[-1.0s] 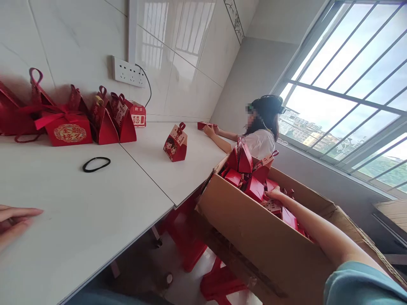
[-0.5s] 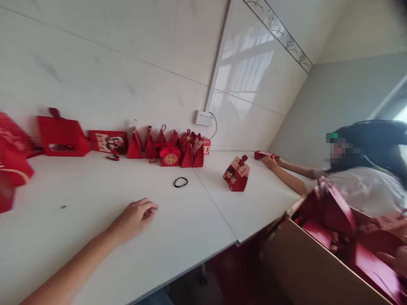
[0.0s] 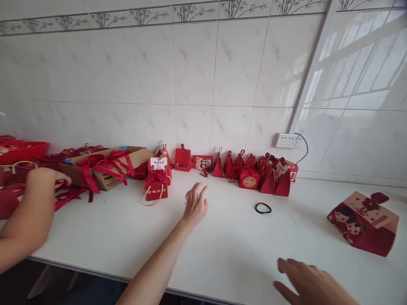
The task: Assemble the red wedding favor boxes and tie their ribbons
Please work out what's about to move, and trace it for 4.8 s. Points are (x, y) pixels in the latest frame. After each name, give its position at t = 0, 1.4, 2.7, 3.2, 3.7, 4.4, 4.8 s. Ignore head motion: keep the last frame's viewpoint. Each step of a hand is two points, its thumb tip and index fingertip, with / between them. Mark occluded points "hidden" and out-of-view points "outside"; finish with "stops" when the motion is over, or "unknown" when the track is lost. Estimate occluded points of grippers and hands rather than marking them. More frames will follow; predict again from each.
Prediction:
red favor box with ribbon bow and cord handles: (156, 186) (235, 215) (221, 207) stops
left hand: (203, 199)/(207, 189) (213, 189)/(213, 186) (222, 195)/(219, 204) (218, 192)/(220, 201) (216, 191)/(219, 198) (218, 196)/(218, 187) (224, 199)/(219, 192)

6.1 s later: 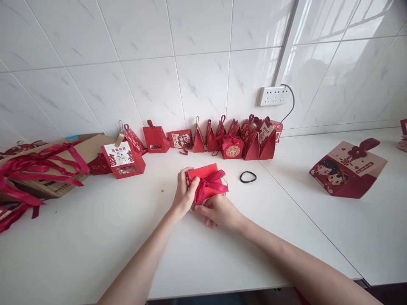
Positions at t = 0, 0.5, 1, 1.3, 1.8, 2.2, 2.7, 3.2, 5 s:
left hand: (196, 177)/(193, 170) (191, 176)/(190, 170) (205, 182)/(191, 170) (203, 182)/(192, 170) (191, 175)/(188, 181) (190, 174)/(188, 180) (198, 182)/(194, 187) (204, 188)/(200, 193) unknown
right hand: (193, 207)/(201, 219) (197, 209)/(203, 214) (200, 203)/(212, 213) (211, 180)/(222, 179) (214, 173)/(221, 184) (219, 171)/(221, 179) (206, 197)/(214, 162) (203, 195)/(217, 164) unknown

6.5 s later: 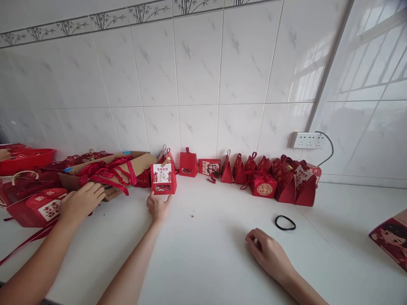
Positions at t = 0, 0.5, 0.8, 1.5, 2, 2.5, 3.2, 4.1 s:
red window box with white wedding card and gold loop: (163, 178) (163, 175) (192, 174) (267, 207) (281, 239) (290, 245) (288, 248) (287, 248)
left hand: (169, 195)/(154, 189) (173, 184)/(148, 181) (203, 187)/(179, 174) (243, 206)/(230, 193) (255, 219)/(251, 221) (265, 226)/(275, 226) (263, 224)/(275, 216) (264, 220)/(274, 216)
right hand: (249, 237)/(248, 245) (249, 237)/(246, 245) (250, 227)/(249, 237) (275, 194)/(277, 182) (276, 223)/(277, 215) (275, 217)/(278, 225) (281, 226)/(274, 227) (279, 223)/(275, 229)

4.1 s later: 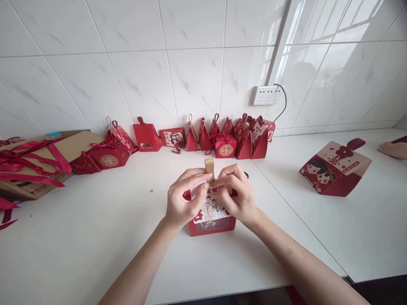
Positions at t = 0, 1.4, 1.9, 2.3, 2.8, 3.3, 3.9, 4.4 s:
right hand: (222, 182)/(215, 189) (216, 181)/(213, 183) (216, 182)/(212, 184) (214, 181)/(211, 183) (216, 181)/(213, 186) (215, 182)/(212, 187) (214, 182)/(210, 184) (215, 182)/(209, 184)

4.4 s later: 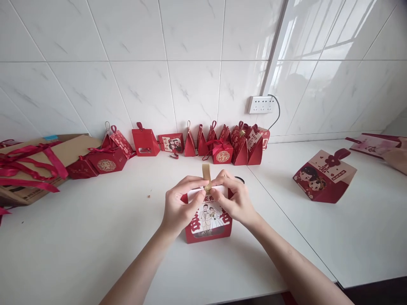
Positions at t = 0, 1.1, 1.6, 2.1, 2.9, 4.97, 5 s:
red window box with white wedding card and gold loop: (208, 215) (208, 211) (208, 213) (207, 213) (213, 178) (212, 171) (212, 170)
left hand: (204, 188)/(211, 182) (205, 187)/(211, 183) (204, 187)/(211, 182) (200, 191)/(208, 177) (199, 187)/(200, 175) (189, 173)/(197, 176) (187, 172)/(198, 178)
right hand: (212, 186)/(206, 188) (211, 186)/(207, 189) (213, 187)/(208, 190) (214, 187)/(209, 189) (224, 174)/(223, 163) (236, 164)/(230, 177) (236, 163)/(230, 178)

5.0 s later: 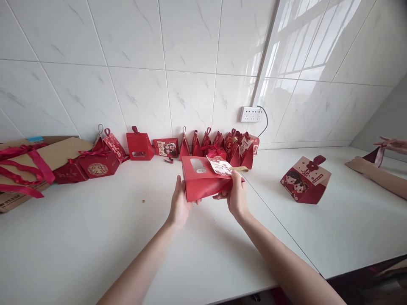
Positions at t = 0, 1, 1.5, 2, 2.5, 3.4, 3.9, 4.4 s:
red window box with white wedding card and gold loop: (208, 177) (217, 198) (211, 187) (215, 179) (265, 221) outside outside hidden
right hand: (231, 170)/(225, 184) (243, 178)/(232, 185) (228, 169)/(230, 187) (240, 169)/(233, 171) (300, 184)/(282, 192) outside unknown

